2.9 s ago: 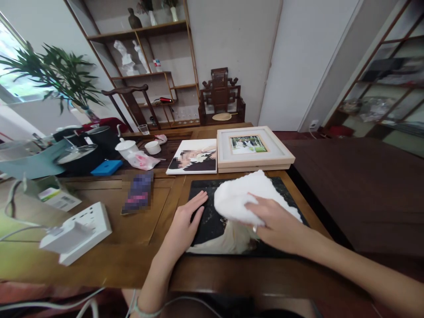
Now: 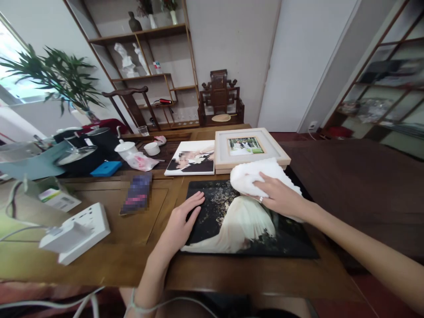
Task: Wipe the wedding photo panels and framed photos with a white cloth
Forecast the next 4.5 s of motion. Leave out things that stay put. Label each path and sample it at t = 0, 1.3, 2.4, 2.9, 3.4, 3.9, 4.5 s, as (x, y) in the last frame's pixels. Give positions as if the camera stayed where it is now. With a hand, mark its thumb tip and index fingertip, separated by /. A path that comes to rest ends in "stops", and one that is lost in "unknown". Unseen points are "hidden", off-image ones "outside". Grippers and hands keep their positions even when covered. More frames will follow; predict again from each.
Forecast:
white cloth: (261, 178) (252, 245) (235, 248) (239, 185) (237, 213) (239, 205) (234, 205)
left hand: (201, 207)/(206, 200) (200, 206)/(207, 199) (199, 207)/(207, 199) (200, 206)/(207, 199) (200, 206)/(206, 199) (200, 207)/(206, 199) (193, 203)/(198, 190)
right hand: (261, 196)/(247, 192) (246, 287)/(234, 286) (251, 302)/(234, 305) (235, 209)/(219, 202) (242, 250)/(224, 238) (233, 244)/(216, 236) (223, 230)/(211, 219)

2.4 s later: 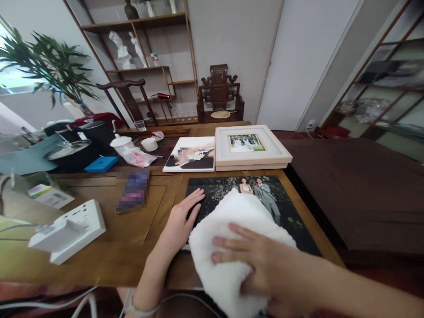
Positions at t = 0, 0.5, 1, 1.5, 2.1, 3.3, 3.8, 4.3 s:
white cloth: (237, 247) (241, 183) (239, 212) (241, 203) (235, 202) (231, 178) (285, 191) (278, 246)
left hand: (200, 204)/(208, 196) (200, 204)/(207, 196) (201, 204)/(207, 197) (201, 204)/(207, 196) (194, 200)/(198, 187) (205, 209)/(209, 205) (204, 208)/(208, 194) (203, 205)/(207, 195)
right hand: (255, 302)/(237, 306) (237, 207)/(220, 199) (245, 249)/(226, 236) (235, 243)/(218, 234) (224, 229)/(212, 217) (220, 193)/(220, 196) (272, 207)/(279, 206) (301, 295)/(288, 310)

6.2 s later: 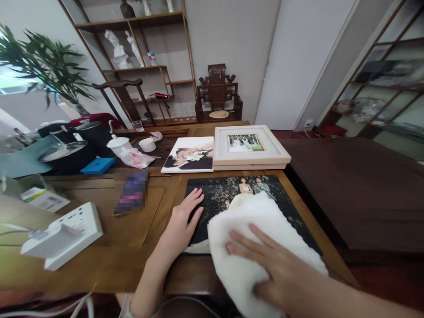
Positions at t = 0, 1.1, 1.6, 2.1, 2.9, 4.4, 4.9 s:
white cloth: (260, 247) (237, 181) (248, 248) (232, 194) (244, 193) (286, 230) (273, 192)
left hand: (202, 208)/(207, 197) (201, 209)/(205, 195) (200, 208)/(205, 195) (195, 203)/(200, 190) (202, 210)/(208, 201) stops
right hand: (262, 294)/(244, 291) (235, 204)/(220, 198) (235, 297)/(236, 300) (227, 224)/(211, 213) (228, 198)/(225, 201) (310, 277)/(290, 273) (282, 222)/(269, 220)

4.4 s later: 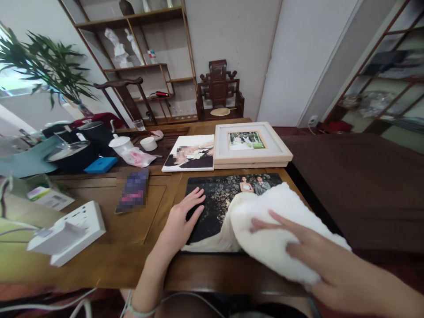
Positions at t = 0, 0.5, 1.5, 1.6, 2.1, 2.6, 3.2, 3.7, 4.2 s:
white cloth: (286, 230) (273, 191) (262, 247) (258, 238) (254, 196) (240, 185) (249, 240) (233, 215) (252, 203)
left hand: (203, 206)/(208, 200) (202, 207)/(208, 200) (203, 207)/(209, 200) (202, 207)/(209, 200) (202, 207)/(207, 195) (202, 207)/(207, 196) (202, 207)/(206, 195) (190, 198)/(200, 188) (206, 210)/(205, 194)
right hand: (310, 277)/(289, 273) (282, 221)/(269, 219) (277, 308)/(266, 317) (274, 294)/(253, 291) (256, 230)/(240, 225) (242, 210)/(227, 203) (243, 298)/(229, 281) (230, 261)/(213, 250) (264, 231)/(249, 224)

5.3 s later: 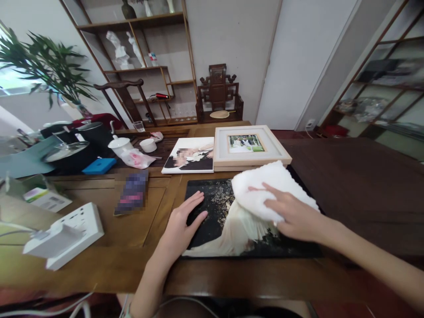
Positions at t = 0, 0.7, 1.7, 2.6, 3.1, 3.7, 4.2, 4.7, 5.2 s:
white cloth: (269, 190) (269, 177) (265, 194) (256, 239) (241, 180) (243, 208) (247, 235) (235, 200) (244, 212)
left hand: (205, 211)/(207, 198) (205, 211)/(207, 196) (205, 210)/(206, 197) (205, 211)/(206, 197) (203, 210)/(207, 196) (197, 206)/(204, 195) (197, 206)/(205, 195) (196, 205)/(202, 191) (202, 208)/(206, 197)
right hand: (277, 221)/(264, 218) (272, 196)/(264, 194) (272, 228)/(258, 226) (254, 273)/(237, 267) (238, 201)/(223, 193) (245, 247)/(229, 236) (247, 292)/(236, 280) (228, 233)/(215, 223) (254, 245)/(237, 233)

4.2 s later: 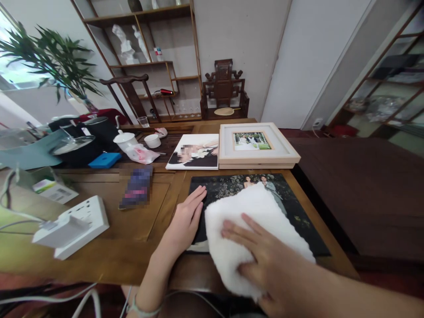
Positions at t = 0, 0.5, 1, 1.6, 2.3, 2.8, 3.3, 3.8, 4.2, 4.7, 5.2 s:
white cloth: (253, 234) (241, 198) (250, 210) (224, 178) (288, 182) (291, 246) (273, 175) (288, 232) (266, 175) (294, 252) (259, 184)
right hand: (253, 291)/(241, 278) (234, 231)/(220, 220) (260, 244)/(243, 232) (209, 183)/(209, 185) (282, 192)/(288, 199) (313, 292)/(312, 301) (271, 191)/(270, 193) (313, 276)/(301, 279) (267, 193)/(260, 191) (308, 300)/(305, 307) (264, 210)/(252, 210)

